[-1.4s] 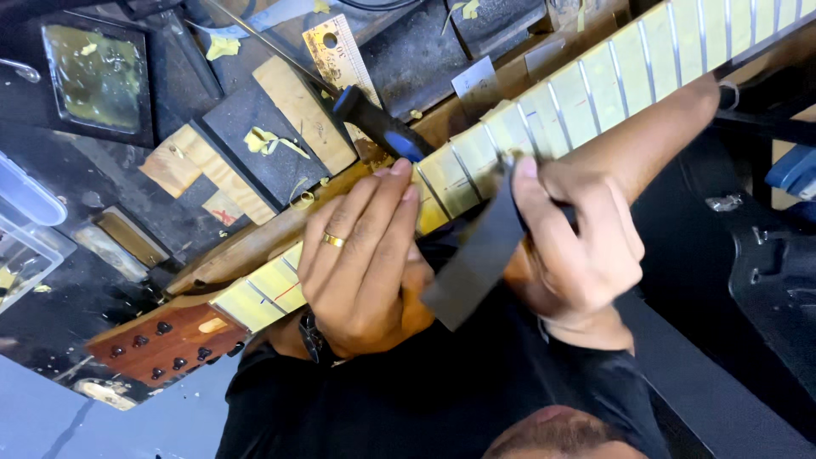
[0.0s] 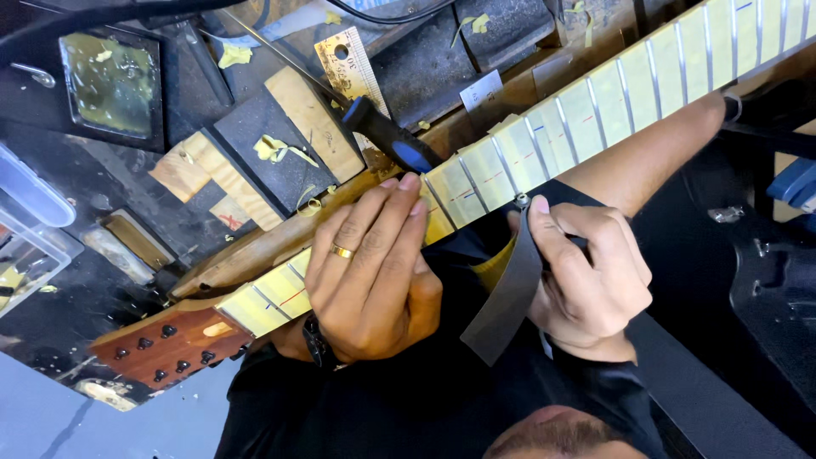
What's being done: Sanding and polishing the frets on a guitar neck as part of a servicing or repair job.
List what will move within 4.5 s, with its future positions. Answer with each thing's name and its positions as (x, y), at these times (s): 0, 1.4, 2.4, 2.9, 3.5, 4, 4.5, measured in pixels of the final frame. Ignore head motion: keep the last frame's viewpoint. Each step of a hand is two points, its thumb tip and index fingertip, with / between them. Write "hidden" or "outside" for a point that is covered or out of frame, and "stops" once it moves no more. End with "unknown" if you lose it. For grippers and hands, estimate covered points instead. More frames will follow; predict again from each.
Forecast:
sandpaper strip wrapped around a fret file: (513, 274) (497, 264) (477, 232) (526, 283) (531, 290) (531, 307) (517, 309)
left hand: (405, 257)/(425, 205) (419, 274)/(425, 208) (426, 247)/(432, 211) (413, 236)/(433, 203) (421, 227)/(430, 199) (437, 227)/(435, 205) (436, 229)/(435, 205)
right hand: (519, 204)/(528, 206) (529, 190)/(528, 191) (546, 183)/(515, 158) (524, 249)/(528, 247) (515, 268)/(519, 251) (507, 272)/(517, 267) (488, 282)/(498, 272)

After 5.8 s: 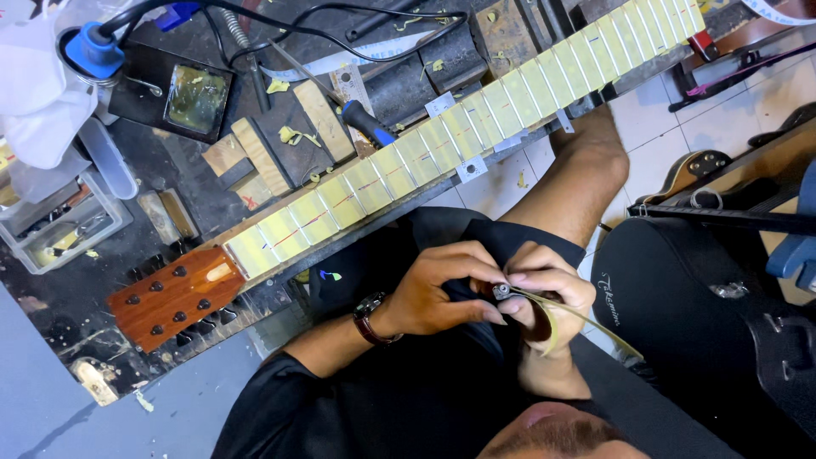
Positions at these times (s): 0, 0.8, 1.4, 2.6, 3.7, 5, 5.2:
sandpaper strip wrapped around a fret file: (529, 307) (524, 318) (531, 316) (521, 309) (514, 301) (517, 294) (513, 289)
left hand: (504, 320)/(507, 287) (498, 298)/(508, 292) (506, 290)/(500, 294) (495, 292)/(495, 278) (496, 282)/(488, 273) (492, 276)/(484, 258) (495, 275)/(483, 253)
right hand: (502, 308)/(509, 283) (486, 326)/(501, 290) (496, 306)/(509, 282) (490, 300)/(497, 274) (474, 291)/(495, 261) (479, 282)/(496, 249) (473, 281)/(497, 244)

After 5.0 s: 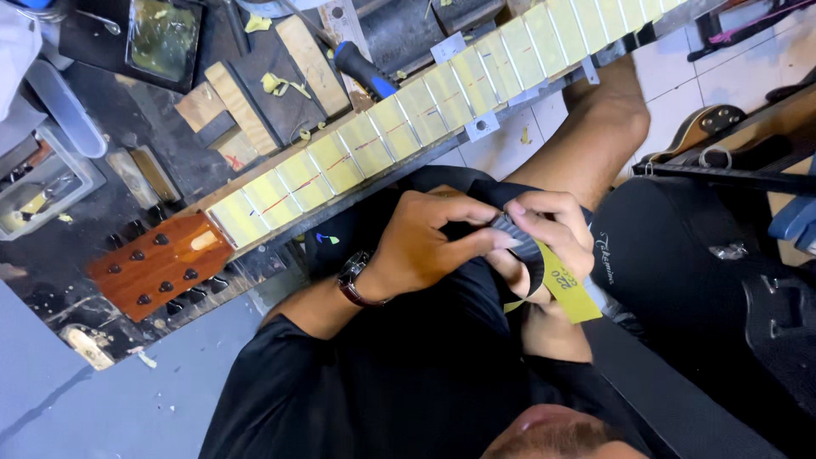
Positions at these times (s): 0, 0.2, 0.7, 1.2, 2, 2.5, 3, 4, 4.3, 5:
sandpaper strip wrapped around a fret file: (533, 256) (530, 251) (524, 254) (528, 258) (530, 257) (527, 256) (517, 244) (530, 289) (508, 273) (495, 268)
left hand: (507, 237)/(499, 217) (512, 236)/(498, 212) (505, 241)/(493, 218) (508, 252)/(499, 225) (510, 248)/(502, 227) (506, 245)/(497, 230) (497, 240)/(495, 218) (505, 291)/(505, 264) (478, 268)/(486, 264) (459, 238)/(463, 244)
right hand: (492, 243)/(512, 207) (485, 242)/(513, 201) (487, 246)/(508, 213) (492, 249)/(509, 224) (494, 252)/(509, 222) (497, 251)/(506, 223) (491, 255)/(527, 202) (533, 306)/(514, 268) (490, 252)/(493, 248) (470, 271)/(471, 236)

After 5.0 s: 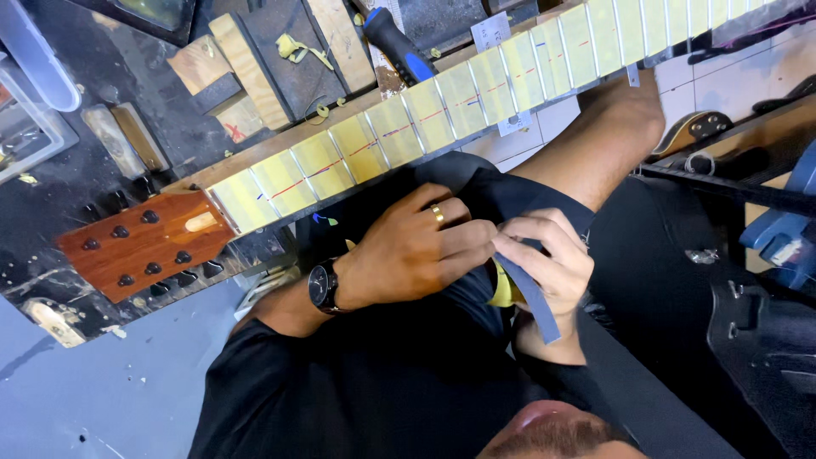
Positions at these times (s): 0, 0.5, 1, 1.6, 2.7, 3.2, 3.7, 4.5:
sandpaper strip wrapped around a fret file: (518, 280) (535, 239) (512, 175) (438, 111) (442, 111) (437, 109) (435, 104) (479, 191)
left hand: (491, 252)/(488, 254) (449, 248)/(438, 247) (391, 152)/(355, 119) (378, 164)/(355, 125) (377, 159)/(354, 124) (378, 161)/(355, 127) (378, 154)/(356, 123) (390, 163)/(356, 128)
right hand: (489, 280)/(488, 241) (500, 220)/(515, 201) (493, 141)/(512, 135) (469, 47)/(479, 39) (443, 64)/(482, 46) (503, 62)/(480, 42) (491, 47)/(481, 38) (496, 133)/(505, 132)

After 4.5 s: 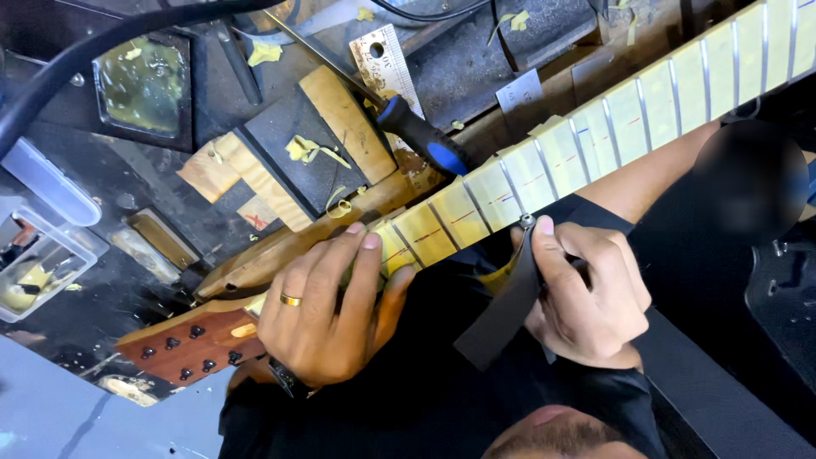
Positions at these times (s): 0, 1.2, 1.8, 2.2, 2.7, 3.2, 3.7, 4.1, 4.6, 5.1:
sandpaper strip wrapped around a fret file: (510, 287) (521, 281) (502, 266) (519, 284) (516, 295) (571, 290) (575, 291) (572, 286) (594, 290) (600, 293)
left hand: (414, 268)/(375, 239) (412, 267)/(376, 240) (410, 268)/(373, 240) (414, 265)/(377, 239) (413, 267)/(379, 241) (420, 266)/(386, 240) (422, 248)/(383, 226) (420, 252)/(381, 223) (409, 242)/(377, 215) (396, 239)/(374, 210)
right hand: (523, 218)/(534, 221) (522, 215)/(543, 212) (544, 187)/(530, 198) (524, 218)/(543, 212) (523, 239)/(543, 220) (554, 261)/(558, 256) (539, 246)/(558, 243) (533, 252)/(550, 247) (565, 257)/(579, 252) (567, 263)/(581, 257)

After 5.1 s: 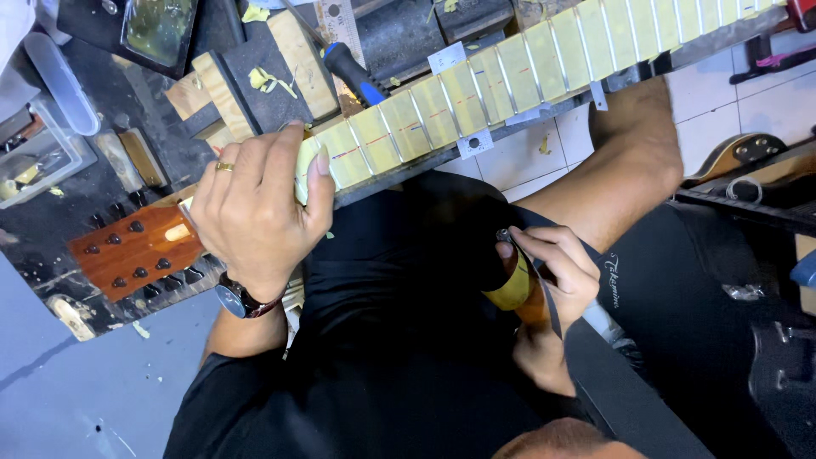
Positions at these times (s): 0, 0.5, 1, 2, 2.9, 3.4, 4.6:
sandpaper strip wrapped around a fret file: (525, 273) (518, 288) (491, 287) (482, 310) (507, 342) (512, 342) (514, 344)
left hand: (313, 151)/(301, 127) (308, 155)/(293, 133) (313, 155)/(294, 137) (449, 303)/(456, 277) (481, 322)/(486, 316) (484, 331)/(490, 315) outside
right hand: (496, 240)/(508, 233) (490, 253)/(502, 243) (465, 255)/(474, 244) (452, 299)/(462, 277) (470, 339)/(482, 303) (477, 333)/(495, 320) (476, 319)/(494, 313)

